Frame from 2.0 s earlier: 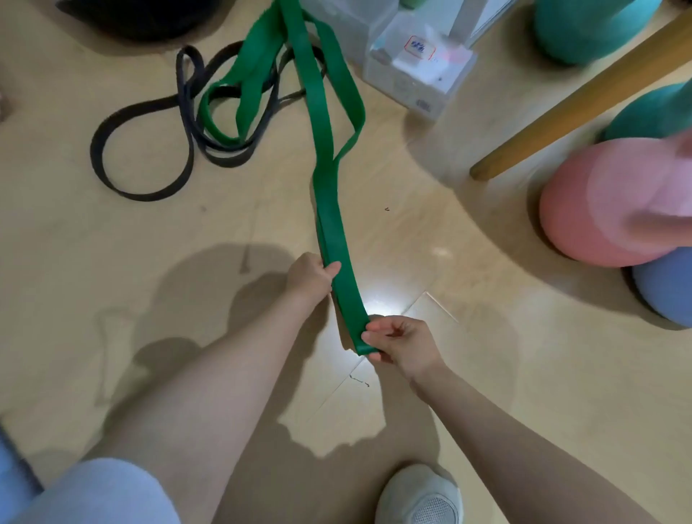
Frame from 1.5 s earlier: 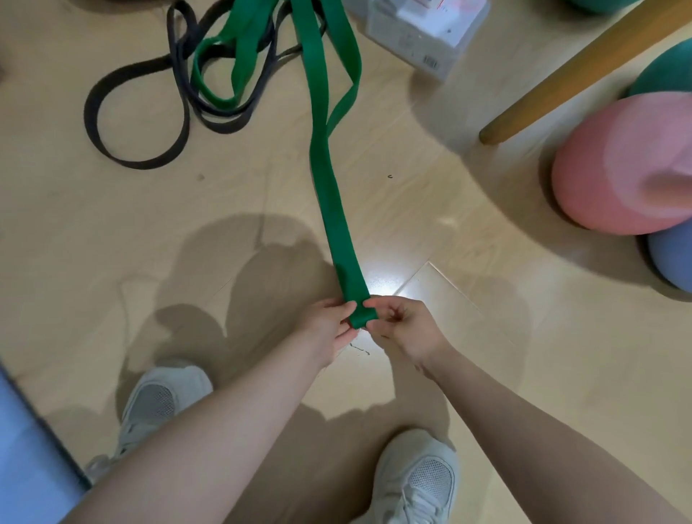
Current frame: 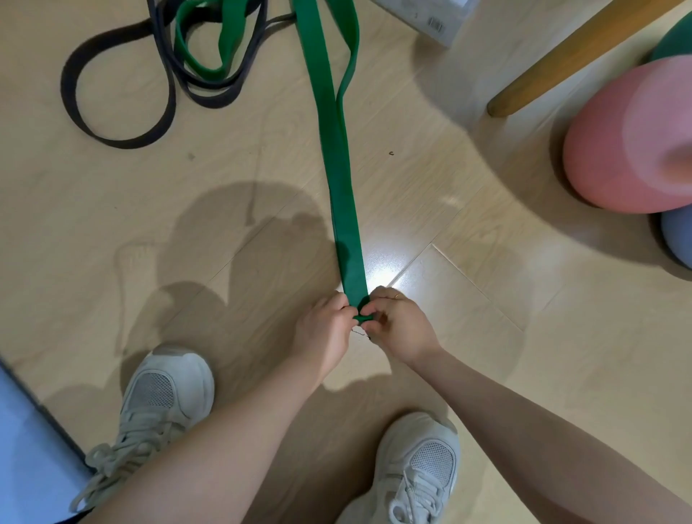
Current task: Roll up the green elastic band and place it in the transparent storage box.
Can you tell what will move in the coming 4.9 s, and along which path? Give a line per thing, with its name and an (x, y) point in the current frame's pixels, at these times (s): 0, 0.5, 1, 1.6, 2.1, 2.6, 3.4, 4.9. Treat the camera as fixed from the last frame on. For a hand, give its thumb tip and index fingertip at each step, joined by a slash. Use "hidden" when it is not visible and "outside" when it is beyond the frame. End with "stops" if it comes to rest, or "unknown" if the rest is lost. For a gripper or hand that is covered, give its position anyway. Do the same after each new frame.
green elastic band: (337, 167) (337, 164) (339, 172) (338, 167) (338, 165) (337, 159) (336, 153) (330, 123)
left hand: (349, 317)/(349, 319) (358, 313)/(353, 312) (350, 321)/(353, 306) (353, 311)/(348, 305) (351, 296)/(350, 288) (347, 288)/(345, 282) (347, 276)/(352, 284) (339, 216)/(338, 213)
right hand: (370, 323)/(361, 318) (377, 313)/(368, 307) (380, 308)/(369, 306) (366, 308)/(372, 312) (370, 297)/(367, 298) (369, 278)/(369, 285) (358, 270)/(367, 268) (356, 235)/(351, 225)

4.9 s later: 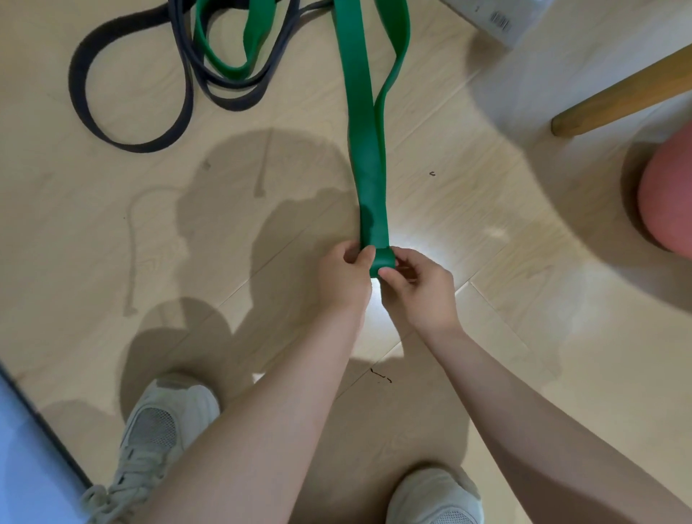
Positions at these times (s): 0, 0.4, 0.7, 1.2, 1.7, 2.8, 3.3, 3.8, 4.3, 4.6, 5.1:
green elastic band: (365, 140) (367, 130) (364, 142) (297, 68) outside (222, 9) (269, 57) (255, 104) (191, 136) (187, 148) (172, 175)
left hand: (367, 246)/(366, 242) (383, 270)/(376, 235) (358, 256)/(345, 229) (233, 194)/(231, 182) (76, 89)/(101, 85) (157, 127)/(162, 125) (176, 169)/(186, 162) (176, 240)/(174, 237) (174, 146)/(196, 140) (180, 151)/(183, 141) (152, 179)/(167, 163)
right hand: (385, 270)/(380, 257) (379, 247)/(379, 251) (349, 253)/(347, 260) (259, 201)/(270, 217) (150, 149)/(169, 126) (150, 156)/(192, 118) (224, 233)/(250, 215) (207, 254)/(149, 165) (183, 177)/(199, 98) (178, 193)/(202, 116) (221, 237)/(242, 220)

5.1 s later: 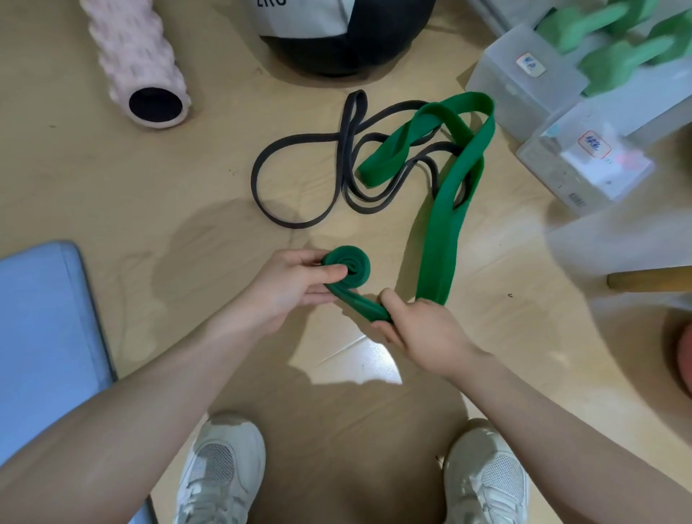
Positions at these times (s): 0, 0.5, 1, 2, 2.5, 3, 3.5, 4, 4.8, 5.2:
green elastic band: (348, 267) (352, 333) (357, 270) (330, 275) (344, 329) (348, 282) (344, 269) (343, 302) (348, 274) (331, 273)
left hand: (345, 272)/(349, 258) (350, 331)/(353, 331) (357, 289)/(353, 278) (324, 283)/(324, 274) (338, 337)/(340, 330) (349, 287)/(345, 283) (342, 275)/(336, 252) (337, 304)/(346, 290) (350, 292)/(344, 287) (327, 288)/(320, 277)
right hand: (371, 320)/(381, 307) (358, 353)/(335, 291) (347, 295)/(367, 243) (361, 313)/(374, 297) (361, 346)/(327, 283) (339, 309)/(361, 259) (355, 300)/(358, 285) (359, 327)/(345, 251) (332, 306)/(366, 251) (390, 316)/(385, 304)

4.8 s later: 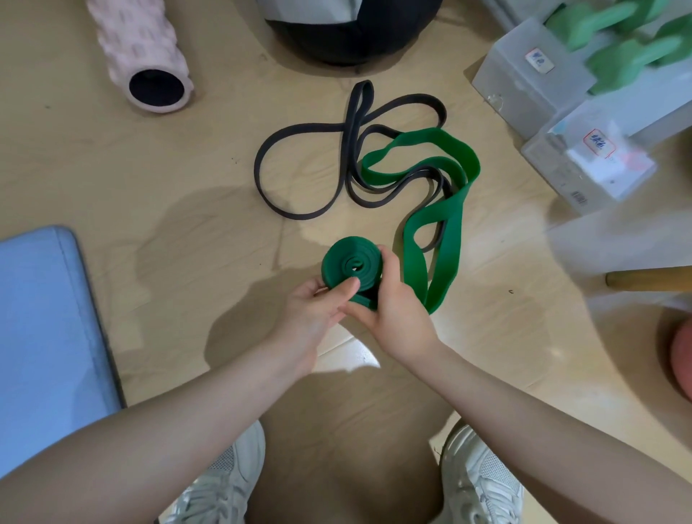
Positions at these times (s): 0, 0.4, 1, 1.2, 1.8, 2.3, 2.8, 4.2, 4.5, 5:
green elastic band: (354, 266) (335, 265) (313, 267) (314, 257) (331, 268) (352, 258) (331, 268) (350, 277) (334, 270) (315, 259)
left hand: (356, 284)/(349, 279) (332, 280)/(324, 268) (311, 282)/(308, 273) (312, 273)/(313, 264) (331, 283)/(330, 273) (339, 267)/(336, 268) (335, 273)/(318, 263) (350, 286)/(332, 261) (331, 278)/(312, 253) (315, 265)/(295, 244)
right hand: (337, 298)/(372, 243) (393, 309)/(388, 297) (345, 365)/(347, 297) (306, 304)/(324, 278) (347, 299)/(365, 220) (336, 296)/(357, 231) (348, 319)/(354, 260) (340, 316)/(362, 233) (348, 325)/(348, 266) (409, 230)/(418, 219)

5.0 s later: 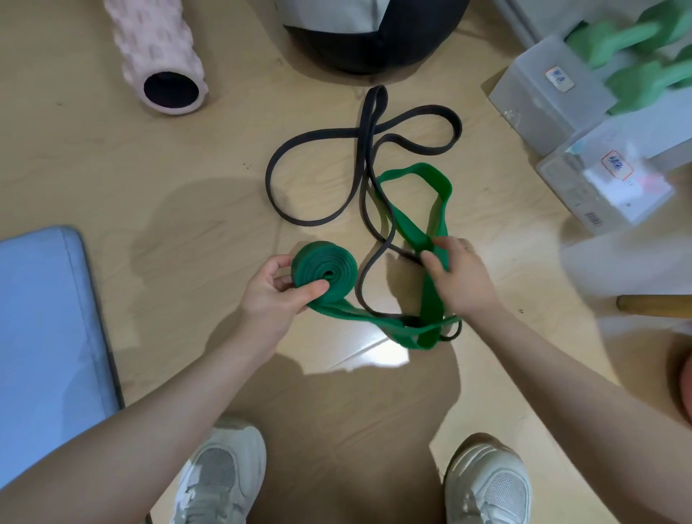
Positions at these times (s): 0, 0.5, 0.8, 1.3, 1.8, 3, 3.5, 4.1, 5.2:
green elastic band: (327, 273) (340, 263) (356, 270) (357, 295) (339, 295) (377, 260) (367, 275) (327, 277) (345, 276)
left hand: (327, 281)/(307, 258) (338, 268)/(325, 245) (353, 278)/(342, 254) (360, 306)/(343, 277) (338, 299)/(318, 281) (364, 300)/(361, 289) (353, 288)/(344, 283) (322, 292)/(305, 280) (336, 281)/(335, 277)
right hand: (423, 247)/(431, 236) (430, 242)/(435, 243) (547, 244)/(551, 248) (509, 332)/(510, 334) (343, 349)/(367, 315) (353, 298)/(398, 233) (348, 311)/(394, 244) (368, 323)/(373, 317) (337, 319)/(367, 242)

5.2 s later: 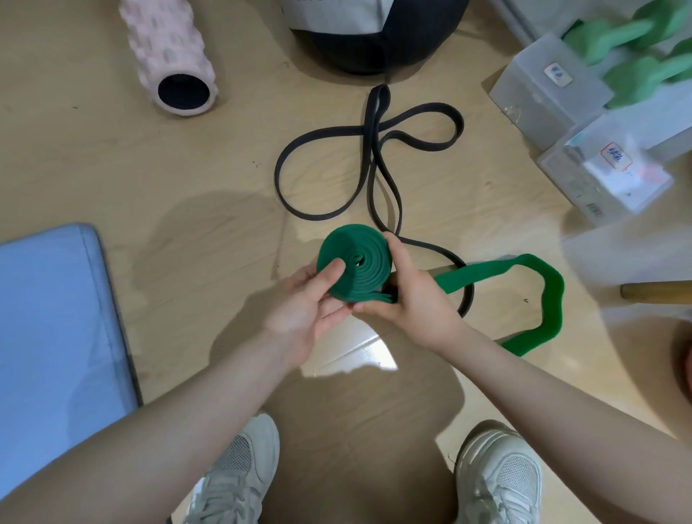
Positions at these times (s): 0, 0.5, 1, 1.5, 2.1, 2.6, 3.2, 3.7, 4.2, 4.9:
green elastic band: (356, 263) (335, 260) (335, 263) (359, 299) (357, 265) (347, 257) (337, 258) (361, 295) (354, 274) (353, 271)
left hand: (348, 266)/(346, 265) (332, 279)/(318, 263) (325, 277)/(315, 258) (345, 306)/(350, 293) (362, 288)/(357, 281) (344, 274)/(334, 276) (327, 270)/(325, 266) (345, 299)/(346, 286) (359, 293)/(346, 279) (348, 290)/(339, 269)
right hand: (349, 304)/(376, 230) (365, 307)/(373, 264) (379, 318)/(379, 311) (388, 323)/(366, 244) (359, 307)/(375, 237) (340, 308)/(377, 233) (375, 302)/(376, 273) (378, 334)/(367, 254) (342, 312)/(376, 251) (383, 306)/(391, 233)

